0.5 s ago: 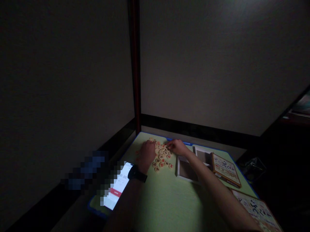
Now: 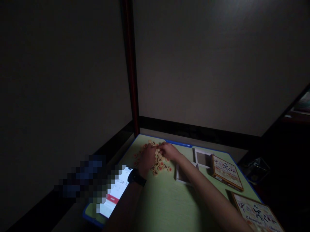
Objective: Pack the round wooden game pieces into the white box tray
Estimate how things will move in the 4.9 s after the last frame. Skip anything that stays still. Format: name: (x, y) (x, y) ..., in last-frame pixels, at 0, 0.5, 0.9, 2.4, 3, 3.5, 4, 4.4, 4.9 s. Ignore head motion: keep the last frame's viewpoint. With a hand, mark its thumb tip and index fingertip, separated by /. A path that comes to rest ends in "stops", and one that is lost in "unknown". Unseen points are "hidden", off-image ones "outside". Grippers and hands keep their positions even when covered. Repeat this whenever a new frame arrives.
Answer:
round wooden game piece with dark character: hidden hidden hidden (158, 154) (164, 149) (164, 149) (164, 151) (178, 143) (173, 152)
left hand: (153, 151)/(157, 150) (152, 152)/(156, 148) (154, 152)/(157, 149) (152, 151)/(155, 146) (158, 148)/(161, 147) (162, 148)/(165, 148) (165, 148)/(166, 149) (160, 144)/(159, 145) (157, 144)/(158, 146)
right hand: (162, 152)/(157, 151) (161, 152)/(157, 152) (162, 151)/(159, 152) (160, 157)/(157, 158) (163, 150)/(160, 150) (163, 151)/(162, 147) (164, 153)/(159, 148) (180, 145)/(176, 143) (174, 153)/(170, 153)

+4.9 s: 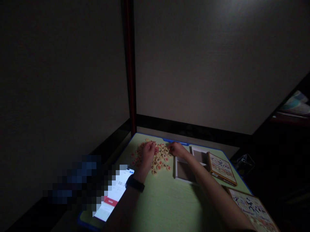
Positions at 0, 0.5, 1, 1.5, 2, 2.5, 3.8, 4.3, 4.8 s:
round wooden game piece: (156, 146) (156, 146) (162, 149) (172, 148) (171, 153) hidden hidden hidden hidden
round wooden game piece: hidden hidden hidden hidden (162, 154) (160, 151) (156, 146) (155, 146) (152, 144)
left hand: (155, 143)/(157, 145) (157, 145)/(158, 143) (163, 147)/(160, 147) (165, 159)/(167, 155) (162, 157)/(164, 153) (160, 152)/(162, 150) (156, 148)/(157, 144) (156, 147)/(157, 144) (152, 145)/(153, 142)
right hand: (172, 152)/(168, 151) (169, 152)/(164, 150) (164, 151)/(158, 146) (175, 150)/(170, 148) (173, 154)/(170, 153) (172, 155)/(169, 155) (165, 158)/(162, 162) (163, 157)/(162, 160) (156, 159)/(155, 158)

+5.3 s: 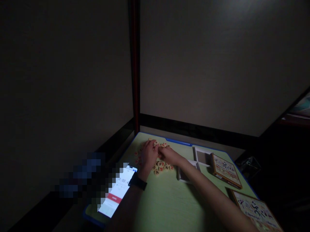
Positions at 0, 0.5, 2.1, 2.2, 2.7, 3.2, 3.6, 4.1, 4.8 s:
round wooden game piece: (155, 144) (155, 145) (165, 152) (166, 151) (164, 157) hidden hidden hidden hidden
round wooden game piece: hidden hidden hidden hidden (156, 147) (157, 148) (161, 149) (166, 148) (162, 156)
right hand: (161, 157)/(156, 156) (162, 156)/(159, 159) (163, 154)/(163, 153) (164, 153)/(164, 152) (166, 160)/(164, 160) (168, 154)/(165, 157) (162, 154)/(158, 152) (167, 150)/(164, 149) (166, 157)/(163, 161)

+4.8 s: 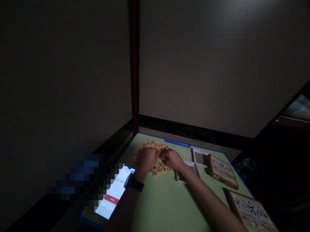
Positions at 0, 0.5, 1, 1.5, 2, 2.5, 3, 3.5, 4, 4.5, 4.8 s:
left hand: (157, 154)/(158, 158) (150, 150)/(152, 152) (153, 152)/(155, 151) (151, 154)/(156, 152) (151, 154)/(154, 154) (150, 154)/(155, 151) (153, 154)/(158, 150) (151, 154)/(155, 153) (155, 145)/(157, 144) (156, 146)/(159, 144) (158, 154)/(157, 156)
right hand: (165, 158)/(162, 162) (159, 155)/(158, 154) (161, 152)/(157, 149) (162, 154)/(158, 155) (159, 150)/(157, 151) (161, 150)/(158, 150) (164, 152)/(160, 152) (162, 153)/(160, 157) (158, 150)/(156, 145) (162, 147)/(160, 144) (162, 149)/(160, 148)

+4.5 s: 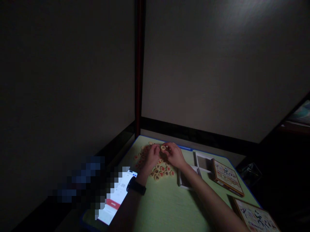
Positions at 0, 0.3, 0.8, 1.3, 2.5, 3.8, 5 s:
left hand: (158, 149)/(161, 147) (160, 158)/(159, 160) (155, 157)/(157, 157) (157, 159)/(159, 159) (156, 158)/(157, 159) (158, 159)/(158, 160) (150, 155)/(152, 156)
right hand: (164, 150)/(162, 147) (164, 152)/(162, 151) (164, 151)/(161, 153) (166, 149)/(163, 149) (161, 147)/(157, 146) (160, 144)/(157, 144) (153, 152)/(151, 152)

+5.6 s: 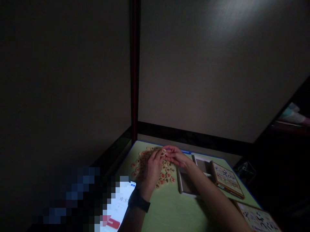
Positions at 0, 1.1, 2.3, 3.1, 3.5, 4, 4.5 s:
round wooden game piece: (164, 151) (173, 155) (177, 156) hidden hidden hidden hidden
left hand: (161, 157)/(163, 150) (158, 155)/(159, 151) (159, 156)/(161, 152) (178, 178)/(178, 180) (173, 178)/(177, 177) (186, 190)/(185, 189) (184, 184)/(183, 186)
right hand: (165, 155)/(163, 150) (173, 155)/(171, 156) (177, 158)/(174, 158) (181, 157)/(179, 159) (177, 157)/(175, 160) (155, 162)/(151, 165) (153, 160)/(149, 162)

